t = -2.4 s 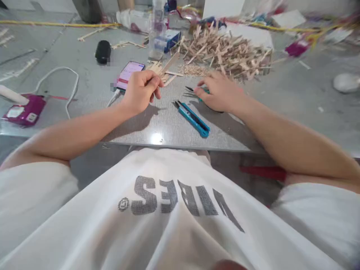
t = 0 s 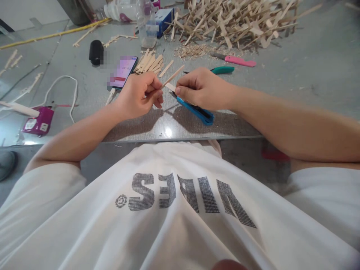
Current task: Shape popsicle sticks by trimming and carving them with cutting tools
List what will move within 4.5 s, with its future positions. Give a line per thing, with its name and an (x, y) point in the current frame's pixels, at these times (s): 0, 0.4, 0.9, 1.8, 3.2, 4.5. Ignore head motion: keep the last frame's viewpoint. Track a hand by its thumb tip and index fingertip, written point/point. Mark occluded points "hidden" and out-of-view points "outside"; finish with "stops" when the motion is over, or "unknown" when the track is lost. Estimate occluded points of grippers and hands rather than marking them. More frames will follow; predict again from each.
notched wooden popsicle stick: (171, 77) (171, 76) (169, 67) (167, 70) (152, 52) (152, 68)
plain wooden popsicle stick: (172, 88) (171, 88) (170, 81) (170, 107) stops
green-handled pliers: (217, 71) (217, 71) (217, 71) hidden (191, 72) (186, 78)
left hand: (166, 98)/(157, 95) (170, 94)/(160, 93) (165, 87)/(161, 89) (159, 76)/(154, 82) (158, 65)/(149, 79) (157, 64)/(151, 78)

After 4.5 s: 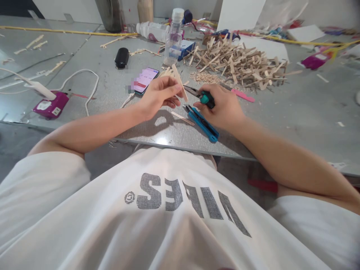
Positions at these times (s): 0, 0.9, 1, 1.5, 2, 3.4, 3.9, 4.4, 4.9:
notched wooden popsicle stick: (179, 83) (184, 94) (185, 94) (185, 92) (187, 92) (186, 90) (186, 91) stops
plain wooden popsicle stick: (182, 119) (182, 119) (182, 119) (182, 119) (182, 119) (182, 119) (180, 117) (180, 124) (186, 106)
left hand: (185, 80)/(176, 90) (184, 77)/(171, 92) (183, 77)/(171, 91) (178, 79)/(169, 91) (180, 80)/(175, 93) (182, 90)/(177, 105) stops
right hand: (194, 105)/(194, 96) (193, 108)/(189, 101) (193, 109)/(190, 100) (192, 109)/(192, 102) (192, 109)/(196, 106) (195, 105)/(203, 100) (182, 120)/(186, 120) (181, 126)/(188, 123) (189, 112)/(194, 111)

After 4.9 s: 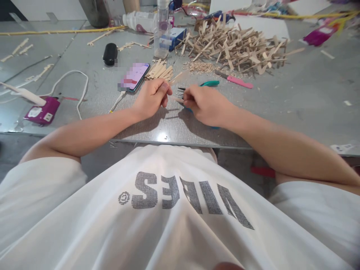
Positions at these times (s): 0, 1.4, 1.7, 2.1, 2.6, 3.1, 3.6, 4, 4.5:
notched wooden popsicle stick: (175, 86) (188, 89) (183, 80) (181, 79) (183, 80) (182, 81) (186, 91) (179, 112) (173, 128)
plain wooden popsicle stick: (179, 100) (182, 94) (186, 86) (185, 82) (182, 85) (179, 88) (192, 97) (202, 84) (209, 79)
blue utility knife: (194, 113) (194, 113) (194, 113) (194, 113) (194, 113) (194, 113) (202, 112) (211, 99) (217, 97)
left hand: (171, 82)/(168, 96) (187, 98)/(175, 105) (181, 89)/(173, 97) (182, 87)/(175, 97) (181, 90)/(176, 98) (178, 92)/(176, 98) (177, 94)/(175, 97) (170, 113)/(169, 115) (160, 123)/(161, 127)
right hand: (182, 106)/(188, 104) (181, 97)/(183, 100) (186, 96)/(192, 98) (181, 89)/(190, 101) (179, 93)/(190, 102) (180, 95)/(193, 103) (185, 114)/(205, 106) (196, 98)/(212, 94) (200, 93)/(215, 87)

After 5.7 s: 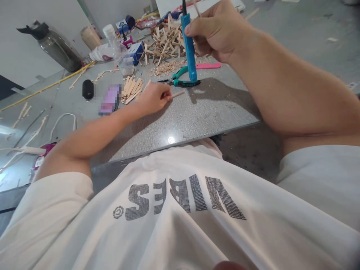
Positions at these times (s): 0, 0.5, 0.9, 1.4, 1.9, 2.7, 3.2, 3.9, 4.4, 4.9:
notched wooden popsicle stick: (176, 95) (161, 131) (137, 117) (153, 118) (148, 112) (163, 124) (161, 127) (159, 124) (154, 127) (155, 126)
plain wooden popsicle stick: (197, 11) (183, 32) (163, 81) (159, 108) (160, 112) (162, 107) hidden hidden hidden hidden
blue utility knife: (189, 43) (180, 59) (169, 101) (165, 110) (167, 110) (173, 109) (165, 86) (167, 76) (183, 70) (183, 86)
left hand: (168, 99)/(168, 102) (150, 127)/(152, 130) (135, 118)/(131, 117) (151, 118)/(135, 125) (145, 117)/(147, 115) (150, 126)/(153, 128) (152, 130)/(151, 130) (151, 132)/(162, 126) (155, 138)/(161, 121) (158, 140)/(155, 120)
right hand: (182, 36)/(200, 39) (173, 61)/(193, 55) (162, 98)/(170, 94) (162, 115)/(167, 110) (165, 114)/(166, 111) (166, 114)/(171, 107) (158, 98)/(165, 88) (156, 80)/(160, 76) (160, 78)/(169, 69) (167, 92)/(166, 85)

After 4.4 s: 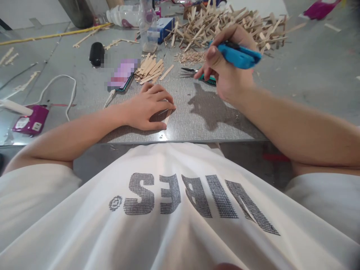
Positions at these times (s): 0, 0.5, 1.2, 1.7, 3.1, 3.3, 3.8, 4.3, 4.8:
notched wooden popsicle stick: (168, 116) (168, 115) (167, 128) (171, 122) (173, 119) (171, 116) (169, 118) stops
blue utility knife: (233, 54) (240, 69) (215, 97) (215, 93) (213, 97) (210, 101) (207, 106) stops
left hand: (166, 128)/(175, 112) (167, 131)/(169, 109) (161, 141)/(176, 121) (159, 130)/(169, 120) (166, 109)/(166, 111) (173, 124)/(170, 100) (175, 125)/(173, 105) (177, 126)/(167, 107) (176, 127)/(170, 107)
right hand: (203, 55)/(213, 49) (219, 72)/(211, 66) (188, 117)/(178, 112) (188, 113)/(178, 107) (183, 111)/(181, 109) (181, 111)/(181, 108) (175, 116)/(180, 111) stops

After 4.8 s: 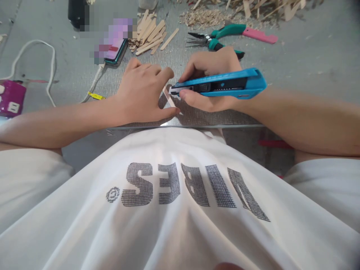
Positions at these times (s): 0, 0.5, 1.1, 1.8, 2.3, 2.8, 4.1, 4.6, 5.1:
blue utility knife: (220, 85) (220, 89) (216, 91) (210, 101) (209, 102) (209, 103) (211, 106) (212, 102) (209, 103)
left hand: (178, 110)/(172, 85) (177, 108)/(175, 85) (177, 109)/(165, 91) (176, 103)/(164, 92) (175, 103)/(163, 96) stops
right hand: (180, 96)/(186, 89) (177, 101)/(177, 91) (176, 100)/(176, 91) (174, 103)/(174, 93) (173, 105)/(174, 93) (174, 105)/(177, 93) (175, 109)/(180, 95) (175, 105)/(180, 92) (173, 105)/(177, 93)

